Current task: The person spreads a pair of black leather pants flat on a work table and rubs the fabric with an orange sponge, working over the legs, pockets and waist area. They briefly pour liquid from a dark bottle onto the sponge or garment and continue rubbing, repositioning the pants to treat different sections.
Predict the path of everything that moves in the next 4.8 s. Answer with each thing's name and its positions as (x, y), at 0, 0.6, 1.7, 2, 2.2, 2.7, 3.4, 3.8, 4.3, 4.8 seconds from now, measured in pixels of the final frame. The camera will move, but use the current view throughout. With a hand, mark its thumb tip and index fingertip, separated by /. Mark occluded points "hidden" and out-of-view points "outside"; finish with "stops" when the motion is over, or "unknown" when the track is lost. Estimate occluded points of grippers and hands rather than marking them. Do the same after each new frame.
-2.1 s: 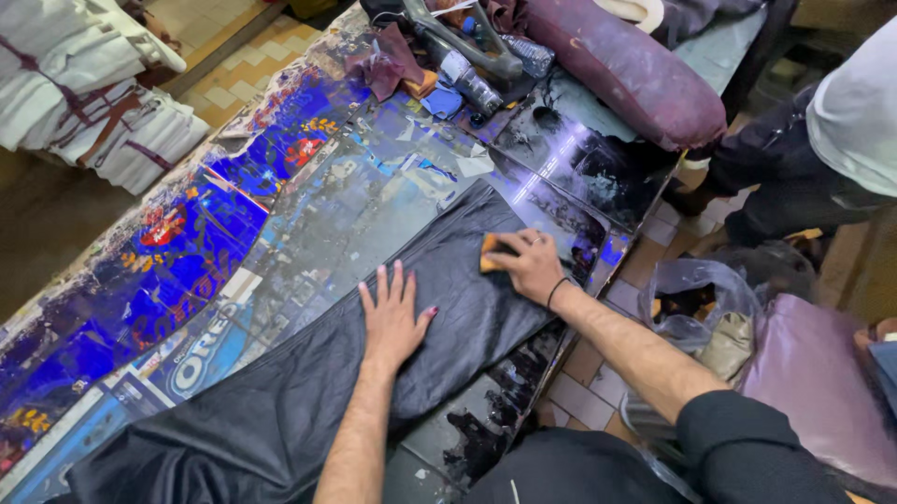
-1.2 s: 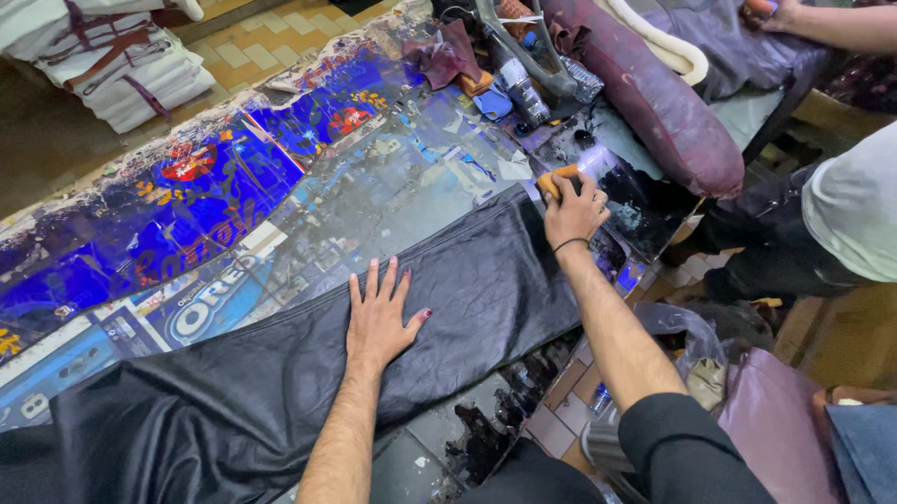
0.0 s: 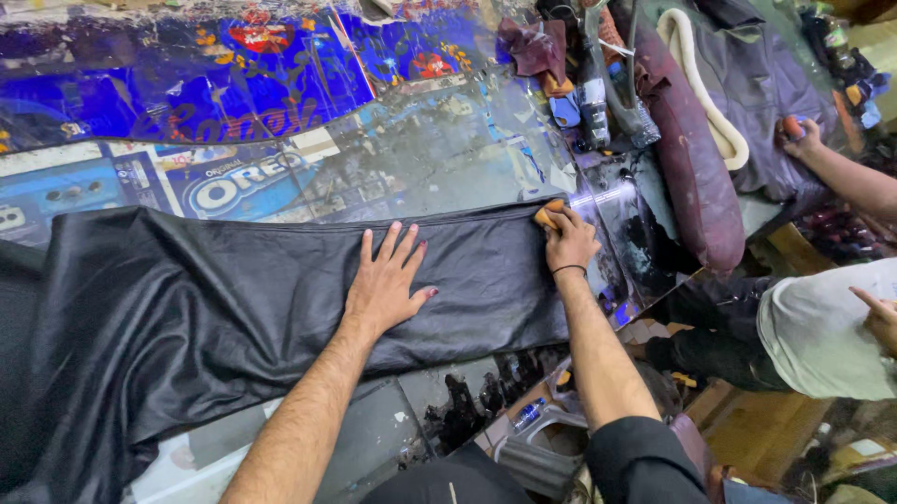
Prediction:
orange sponge: (551, 214) (498, 235) (437, 250) (402, 252) (441, 211) (408, 251) (468, 218) (388, 225) (373, 234) (301, 260)
left hand: (433, 292)/(421, 242) (402, 301)/(394, 246) (359, 322)/(339, 261) (360, 318)/(342, 256) (360, 318)/(341, 257) (334, 322)/(306, 257) (336, 313)/(306, 254) (333, 300)/(302, 239) (316, 316)/(265, 240) (316, 320)/(251, 235)
right hand: (534, 220)/(534, 203) (495, 248)/(492, 234) (442, 268)/(440, 255) (423, 263)/(411, 246) (440, 232)/(437, 216) (409, 278)/(394, 264) (454, 230)/(461, 208) (390, 244)/(381, 226) (371, 265)/(352, 245) (323, 268)/(294, 254)

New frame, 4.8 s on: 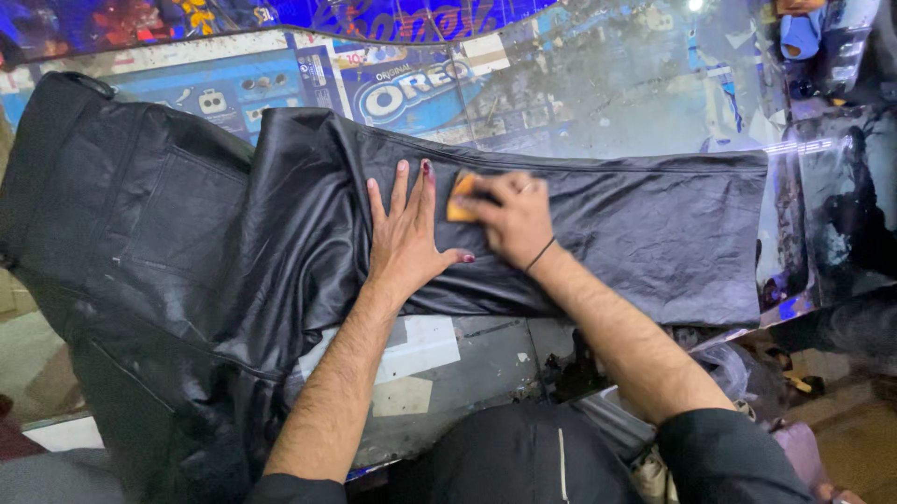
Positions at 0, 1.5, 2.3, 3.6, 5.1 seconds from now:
orange sponge: (465, 197) (660, 149) (520, 234) (627, 217) (456, 212)
left hand: (469, 261)/(424, 165) (448, 235)/(431, 184) (435, 227)/(422, 179) (445, 234)/(439, 185) (431, 229)/(421, 178)
right hand: (485, 210)/(461, 190) (600, 177)/(616, 158) (518, 243)/(497, 225) (640, 208)/(647, 177) (487, 222)/(469, 214)

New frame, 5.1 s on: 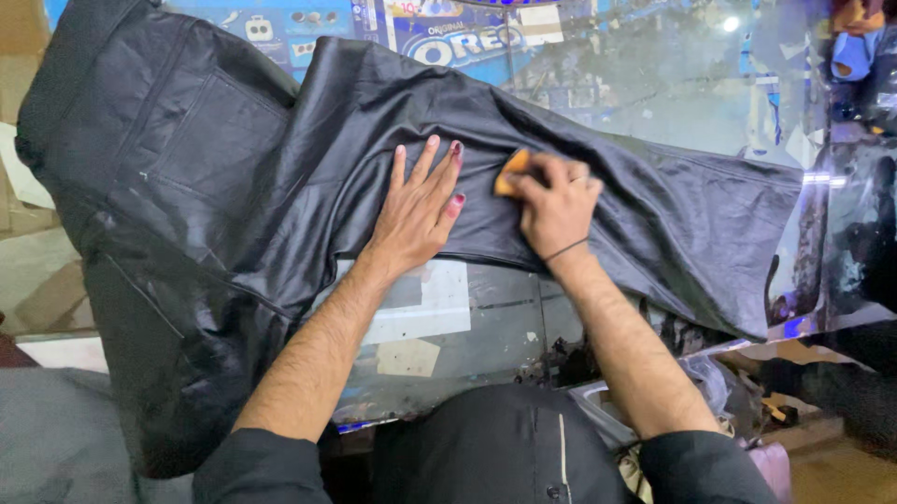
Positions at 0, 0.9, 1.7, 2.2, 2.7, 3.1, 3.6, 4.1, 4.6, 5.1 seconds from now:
black leather pants: (371, 168) (371, 164) (365, 171) (370, 163) (344, 158) (357, 148) (321, 118) (333, 147) (475, 232) (478, 242)
orange sponge: (514, 174) (602, 245) (516, 176) (731, 211) (824, 253) (848, 255) stops
left hand: (459, 200)/(457, 150) (459, 202)/(449, 149) (457, 234)/(437, 176) (438, 226)/(431, 179) (360, 320)/(331, 307) (273, 362)/(245, 363) (266, 342)/(226, 343) (245, 361)/(238, 348) (509, 360)/(498, 354) (257, 217)/(242, 198)
right hand: (514, 202)/(497, 191) (580, 263)/(584, 235) (502, 193)/(484, 179) (668, 225)/(694, 209) (748, 245)/(799, 243) (727, 244)/(724, 231) (653, 213)/(666, 176) (633, 190)/(645, 156) (725, 171)/(753, 153) (738, 148)/(750, 155)

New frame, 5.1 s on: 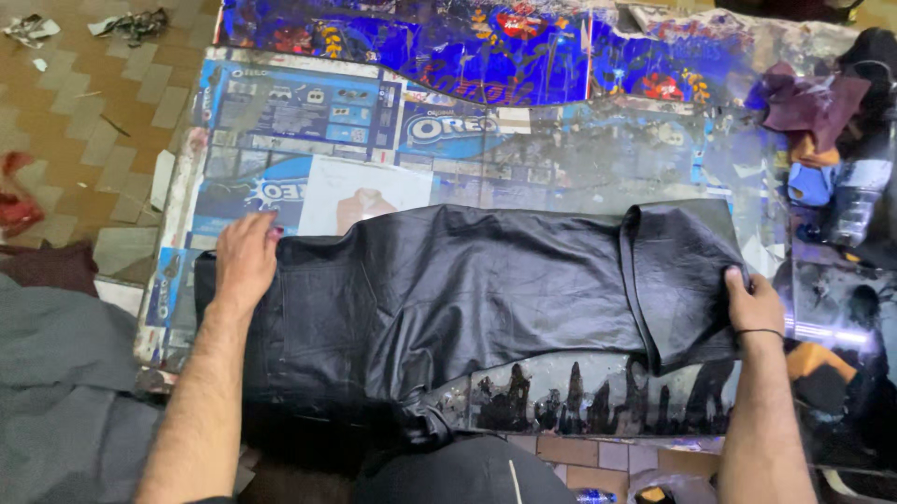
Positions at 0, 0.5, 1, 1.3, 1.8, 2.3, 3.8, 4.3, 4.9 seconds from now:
black leather pants: (455, 294) (464, 304) (447, 294) (440, 299) (447, 308) (448, 292) (447, 251) stops
left hand: (285, 234)/(279, 219) (323, 222)/(307, 206) (309, 227)/(304, 190) (436, 262)/(438, 219) (439, 247)/(436, 223) (446, 208)/(444, 189) (452, 248)/(452, 200) unknown
right hand: (727, 262)/(746, 273) (775, 264)/(790, 276) (769, 278)/(798, 271) (514, 276)/(544, 223) (551, 263)/(545, 240) (585, 215)/(599, 206) (520, 285)/(547, 233) (555, 315)/(580, 275) (714, 374)/(746, 362)

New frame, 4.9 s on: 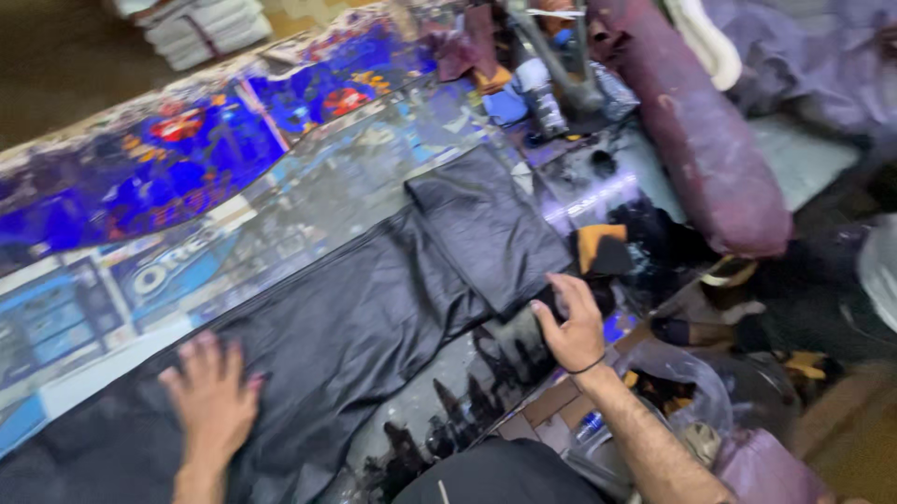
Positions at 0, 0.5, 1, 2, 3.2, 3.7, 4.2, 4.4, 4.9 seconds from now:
black leather pants: (238, 406) (248, 395) (255, 368) (257, 407) stops
orange sponge: (603, 249) (603, 249) (603, 249) (623, 230) (630, 207) (504, 252) (383, 250) (360, 275) (337, 294)
left hand: (258, 373)/(228, 337) (357, 322)/(350, 282) (367, 332)/(365, 288) (342, 345)/(332, 302) (334, 318)/(320, 288) (341, 310)/(326, 283) (314, 353)/(294, 309) (319, 354)/(299, 311) (323, 353)/(304, 310)
right hand: (541, 298)/(554, 272) (513, 230)/(532, 209) (531, 219)/(541, 195) (621, 231)/(630, 214) (629, 207)/(634, 186) (512, 248)/(515, 220) (394, 268)/(388, 255) (382, 275)/(366, 262) (383, 267)/(364, 257)

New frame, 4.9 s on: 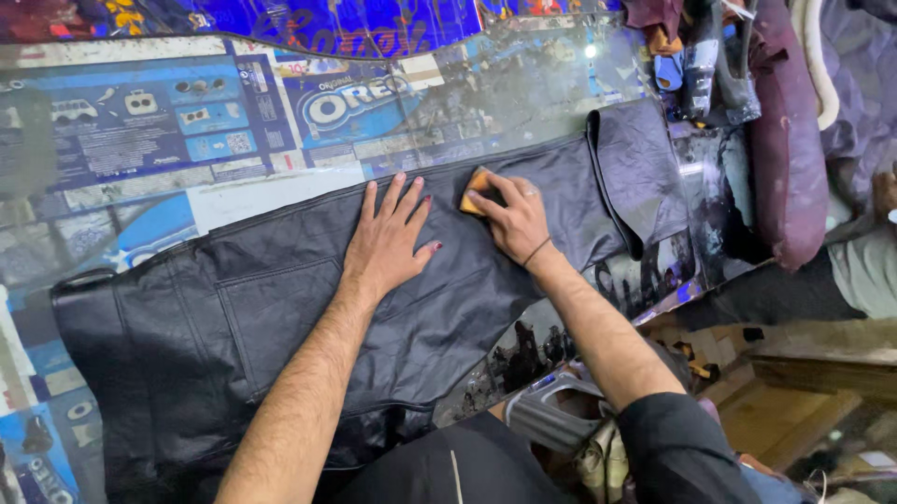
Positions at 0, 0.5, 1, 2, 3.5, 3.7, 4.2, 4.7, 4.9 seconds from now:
orange sponge: (478, 192) (444, 192) (443, 229) (397, 231) (348, 219) (320, 252) (260, 265) (220, 274) (196, 284)
left hand: (437, 246)/(426, 198) (404, 255)/(395, 202) (403, 255)/(393, 203) (349, 287)/(323, 222) (276, 296)/(253, 235) (261, 305)/(202, 239) (260, 313)/(159, 251) (248, 325)/(104, 275) (252, 322)/(100, 276)
right hand: (513, 181)/(505, 165) (480, 192)/(468, 177) (481, 225)/(468, 212) (440, 221)/(427, 209) (386, 227)/(363, 212) (370, 239)/(345, 228) (304, 252)/(280, 244) (262, 262)/(232, 258) (243, 279)/(219, 276)

